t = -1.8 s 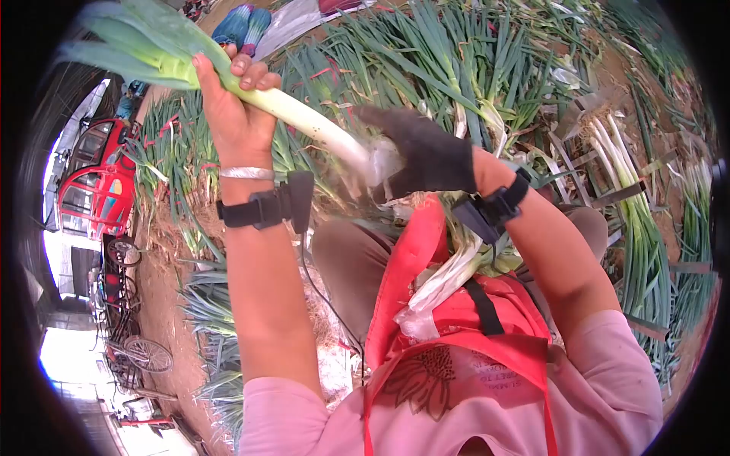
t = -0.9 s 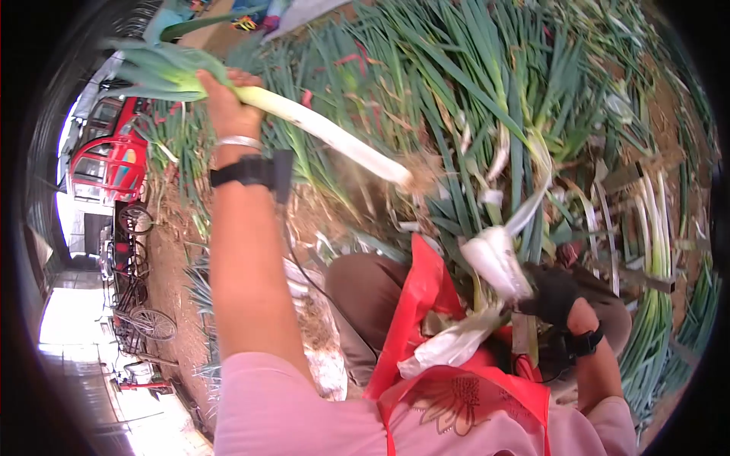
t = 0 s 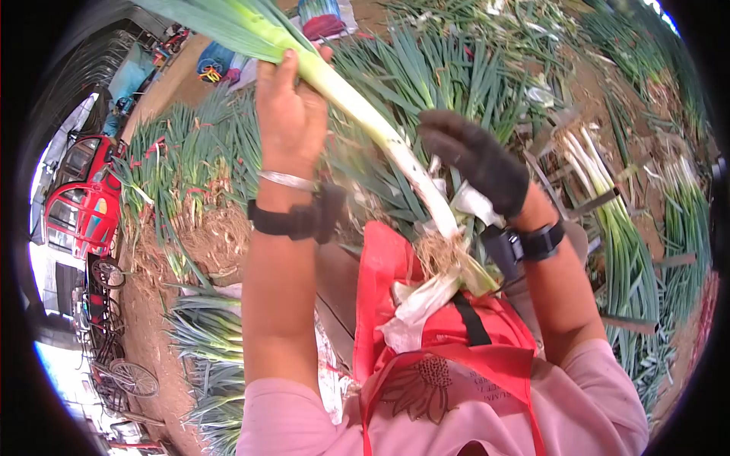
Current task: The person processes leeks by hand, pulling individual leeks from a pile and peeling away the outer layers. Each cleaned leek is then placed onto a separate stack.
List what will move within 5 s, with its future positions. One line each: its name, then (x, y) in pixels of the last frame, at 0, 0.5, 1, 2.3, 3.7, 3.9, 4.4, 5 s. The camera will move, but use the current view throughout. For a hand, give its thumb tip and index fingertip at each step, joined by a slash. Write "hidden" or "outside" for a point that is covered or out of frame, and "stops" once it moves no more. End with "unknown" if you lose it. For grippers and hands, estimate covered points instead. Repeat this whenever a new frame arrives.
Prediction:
large leek with long white stalk: (336, 91) (325, 103) (371, 99) (444, 151) (536, 119) (567, 105) (582, 109) (538, 89)
green outer leek leaf with sheath: hidden hidden hidden (357, 55) (342, 270) (318, 278) (483, 145) hidden
left hand: (288, 52)/(296, 38) (300, 47)/(264, 28) (354, 45)/(304, 25) (437, 137)/(425, 110) (354, 281)/(348, 265) (334, 294)/(328, 281) (467, 117)/(463, 111) (485, 111)/(476, 79)
right hand: (426, 147)/(425, 120) (422, 140)/(422, 108) (395, 30)/(367, 31) (430, 109)/(420, 105) (563, 68)/(553, 69) (614, 59)/(605, 58) (636, 77)/(603, 52) (567, 51)/(546, 42)

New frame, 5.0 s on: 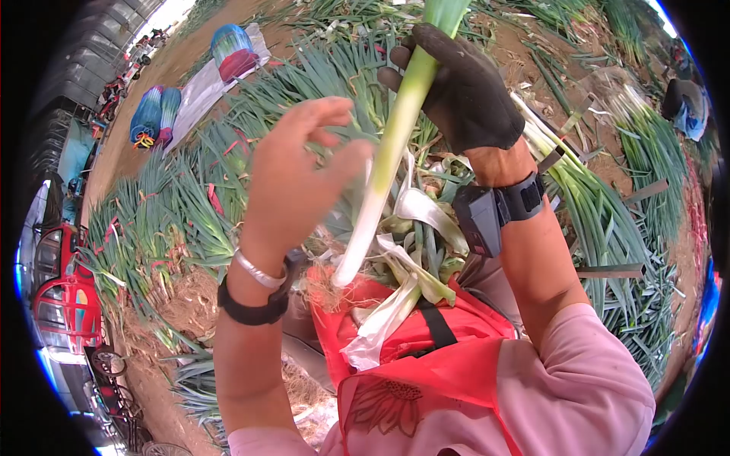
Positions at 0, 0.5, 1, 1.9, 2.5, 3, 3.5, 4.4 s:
large leek with long white stalk: (413, 91) (364, 125) (332, 131) (389, 84) (422, 102) (438, 94) (352, 191) (290, 210)
thin white leek skin strip: hidden hidden hidden (260, 196) (232, 230) hidden hidden hidden
left hand: (355, 140)/(341, 106) (347, 144)/(347, 123) (325, 166)/(308, 152) (279, 260)/(278, 256) (220, 269)/(212, 253) (254, 201)/(243, 175) (261, 288)/(253, 271) (269, 284)/(260, 282)
right hand: (436, 33)/(412, 31) (379, 66)/(355, 59) (355, 133)/(350, 93) (434, 57)/(427, 54) (479, 61)/(467, 58) (498, 66)/(492, 62) (412, 134)/(407, 133) (302, 176)/(303, 169)

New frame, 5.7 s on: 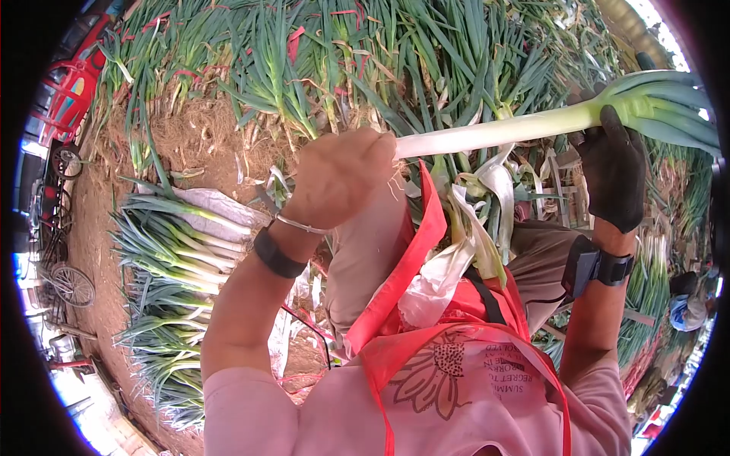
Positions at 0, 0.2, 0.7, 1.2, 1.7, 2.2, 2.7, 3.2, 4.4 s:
large leek with long white stalk: (547, 123) (548, 125) (550, 134) (549, 131) (538, 141) (523, 138) (519, 125) (520, 100) (509, 64)
left hand: (385, 156)/(390, 144) (380, 156)/(385, 146) (349, 142)/(350, 125) (383, 163)/(386, 154) (281, 144)/(275, 139) (367, 185)/(358, 170) (364, 184)/(358, 169) (364, 169)/(354, 162) (354, 157)/(347, 148)
right hand: (611, 111)/(599, 92) (614, 117)/(600, 91) (619, 126)/(606, 88) (632, 135)/(615, 86) (630, 142)/(608, 94) (629, 148)/(608, 99) (620, 120)/(594, 87) (596, 74)/(573, 65) (582, 51)/(575, 46)

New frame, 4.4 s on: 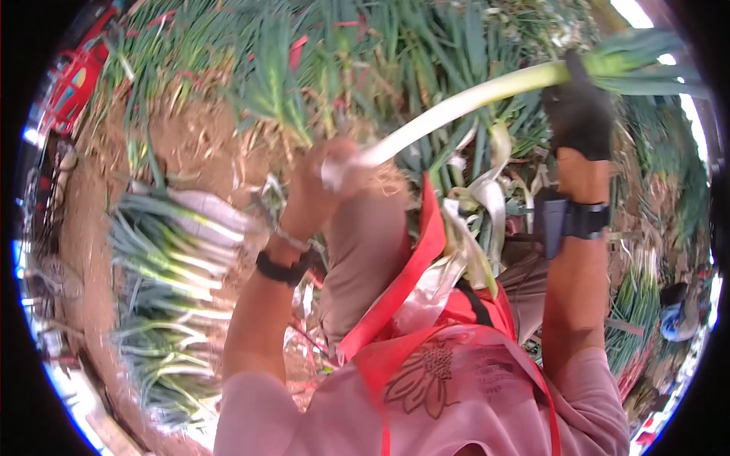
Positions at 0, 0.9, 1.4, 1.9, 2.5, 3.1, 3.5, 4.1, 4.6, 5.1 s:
large leek with long white stalk: (508, 85) (641, 205) (626, 146) (282, 136) (170, 273) (160, 251) stops
slender unpeeled leek: hidden hidden hidden hidden (332, 106) (332, 106) (348, 120) (455, 107) (445, 102) (445, 102)
thick leek with brown skin: hidden hidden hidden hidden hidden (348, 76) (348, 76) (348, 76) (372, 100) (392, 114)
red plastic tie: hidden hidden hidden hidden hidden (353, 58) (353, 58) (353, 58) (354, 27) outside
left hand: (356, 168)/(349, 159) (353, 142)/(346, 116) (468, 169)/(484, 103) (265, 283)/(251, 276) (212, 281)/(209, 279) (318, 135)/(311, 134) (356, 128)/(350, 133) (345, 105)/(344, 106) (387, 137)/(389, 141) (391, 83)/(394, 66)
right hand: (577, 73)/(571, 68) (637, 216)/(639, 212) (626, 180)/(630, 172) outside (455, 74)/(455, 67) (463, 130)/(464, 128) (410, 122)/(410, 121) (450, 121)/(451, 114) (379, 104)/(380, 103) (416, 141)/(408, 131)

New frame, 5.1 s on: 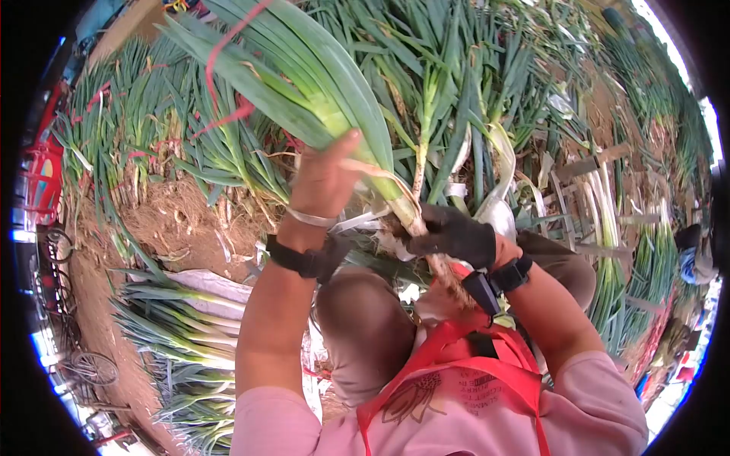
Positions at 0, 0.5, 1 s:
thick leek with brown skin: (371, 165) (354, 162) (265, 115)
red plastic tie: (217, 63) (453, 116) (404, 237)
left hand: (360, 157)/(358, 127) (461, 211)/(456, 169) (295, 98)/(286, 80)
right hand: (411, 243)/(398, 219) (453, 287)/(457, 242) (521, 309)/(523, 290)

